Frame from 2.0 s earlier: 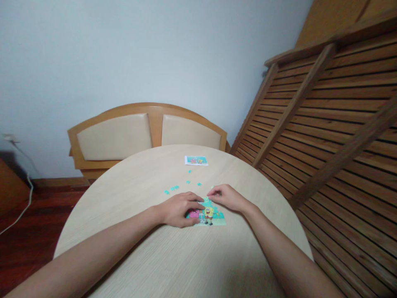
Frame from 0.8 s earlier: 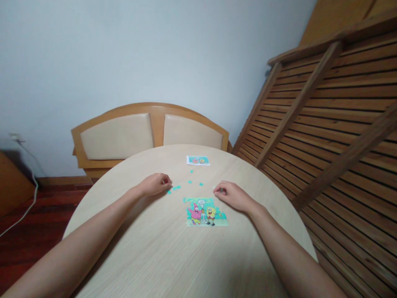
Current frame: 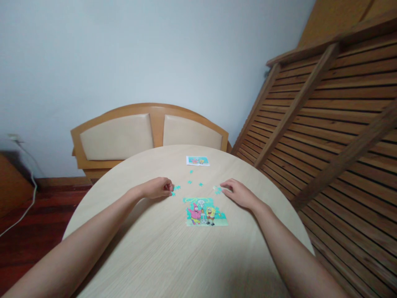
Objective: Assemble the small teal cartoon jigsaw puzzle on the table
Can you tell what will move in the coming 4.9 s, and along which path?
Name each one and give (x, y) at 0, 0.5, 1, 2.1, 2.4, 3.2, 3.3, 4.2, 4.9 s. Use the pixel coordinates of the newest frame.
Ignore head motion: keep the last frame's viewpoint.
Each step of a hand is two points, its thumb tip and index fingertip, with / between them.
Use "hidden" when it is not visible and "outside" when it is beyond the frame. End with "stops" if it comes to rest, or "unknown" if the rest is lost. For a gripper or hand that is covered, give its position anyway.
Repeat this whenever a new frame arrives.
small teal puzzle piece: (173, 195) (178, 196) (181, 196) (183, 195) (184, 196) (191, 198) (191, 198) (191, 200) (187, 206)
left hand: (170, 194)/(171, 193) (175, 196)/(176, 195) (177, 196)/(178, 195) (179, 194)/(178, 193) (184, 197)/(184, 195) (189, 196)/(190, 197) (190, 196)/(191, 197) (187, 199)/(189, 200) (185, 210)/(182, 216)
right hand: (223, 190)/(220, 187) (223, 187)/(219, 188) (218, 187)/(214, 186) (215, 193)/(213, 193) (216, 196)/(214, 195) (215, 195)/(212, 193) (213, 193)/(210, 192) (202, 226)/(196, 201) (202, 228)/(192, 203)

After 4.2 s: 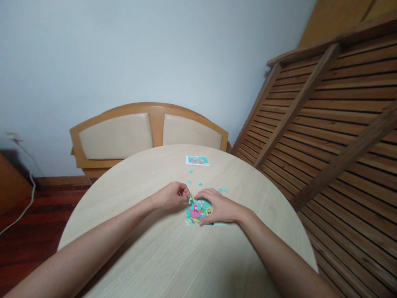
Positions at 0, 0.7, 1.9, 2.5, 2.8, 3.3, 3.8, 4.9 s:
small teal puzzle piece: (190, 200) (186, 207) hidden (181, 194) (182, 194) (182, 193) (183, 193) hidden
left hand: (186, 200)/(188, 200) (184, 211)/(181, 216) (187, 208)/(183, 214) (178, 189)/(177, 188) (181, 194)/(181, 193) (180, 194)/(182, 193) (180, 193)/(183, 194) (198, 217)/(205, 205)
right hand: (200, 227)/(195, 201) (200, 228)/(191, 203) (201, 221)/(195, 198) (202, 226)/(194, 203) (217, 197)/(214, 188) (206, 214)/(202, 194) (201, 197)/(199, 189) (220, 190)/(214, 190)

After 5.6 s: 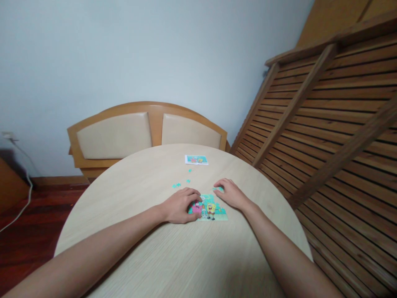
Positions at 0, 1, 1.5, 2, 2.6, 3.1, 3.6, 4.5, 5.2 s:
small teal puzzle piece: (215, 190) (207, 187) (198, 193) (189, 206) (188, 208) (189, 207) hidden hidden hidden
left hand: (200, 216)/(203, 203) (200, 203)/(201, 195) (197, 192)/(196, 194) (192, 203)/(189, 207) (191, 210)/(187, 212) (190, 210)/(188, 211) (188, 217)/(195, 198) (188, 218)/(195, 202) (188, 219)/(197, 203)
right hand: (215, 190)/(215, 187) (207, 190)/(206, 189) (194, 198)/(197, 201) (197, 220)/(192, 200) (197, 220)/(193, 199) (197, 220)/(192, 199) (223, 187)/(222, 184) (220, 197)/(220, 194) (220, 198)/(220, 194)

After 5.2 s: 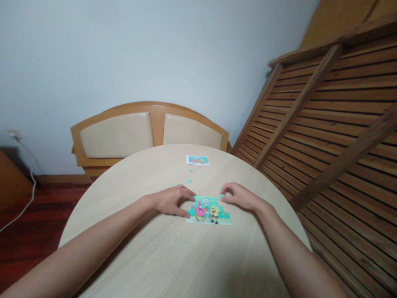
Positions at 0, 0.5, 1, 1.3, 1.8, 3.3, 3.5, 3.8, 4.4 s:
small teal puzzle piece: (222, 196) (204, 201) (197, 201) (195, 200) (195, 201) hidden hidden hidden hidden
right hand: (221, 200)/(221, 195) (205, 202)/(204, 201) (198, 201)/(196, 202) (199, 202)/(196, 199) (199, 205)/(195, 197) (227, 192)/(228, 190) (227, 194)/(227, 190) (228, 191)/(226, 188) (220, 195)/(216, 195)

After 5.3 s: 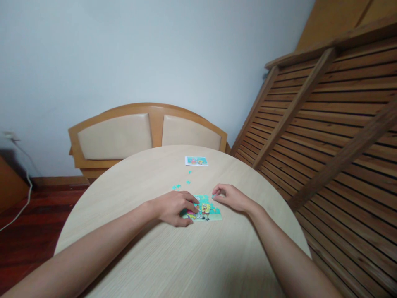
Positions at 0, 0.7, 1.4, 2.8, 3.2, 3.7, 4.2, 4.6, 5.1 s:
small teal puzzle piece: hidden hidden hidden (225, 194) (221, 196) (215, 198) (213, 196) (211, 197) (209, 196)
right hand: (214, 198)/(213, 195) (210, 199)/(211, 200) (210, 200)/(211, 201) (225, 197)/(225, 193) (220, 195)/(218, 193) (215, 198)/(215, 198) (212, 191)/(209, 195) (212, 193)/(208, 195) (210, 196)/(207, 195)

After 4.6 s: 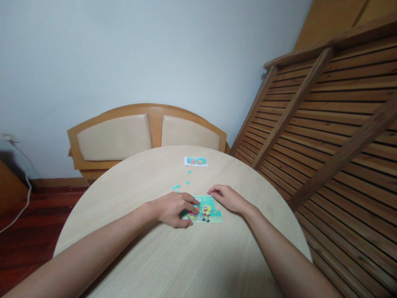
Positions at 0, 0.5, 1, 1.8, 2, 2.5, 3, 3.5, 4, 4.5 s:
small teal puzzle piece: (174, 188) (174, 188) (173, 189) (173, 191) (176, 189) (194, 195) (199, 195) (213, 190) (213, 196) (213, 197)
left hand: (189, 225)/(200, 216) (190, 225)/(200, 216) (178, 188)/(179, 184) (172, 193)/(173, 191) (175, 192)/(174, 191) (195, 197)/(193, 195) (199, 200)/(197, 197) (202, 223)/(208, 210) stops
right hand: (211, 193)/(207, 195) (210, 196)/(207, 195) (212, 198)/(209, 195) (212, 199)/(208, 195) (212, 199)/(209, 195) (196, 200)/(191, 193) (202, 197)/(197, 195) (214, 189)/(211, 189) (213, 196)/(214, 197) (213, 197)/(213, 198)

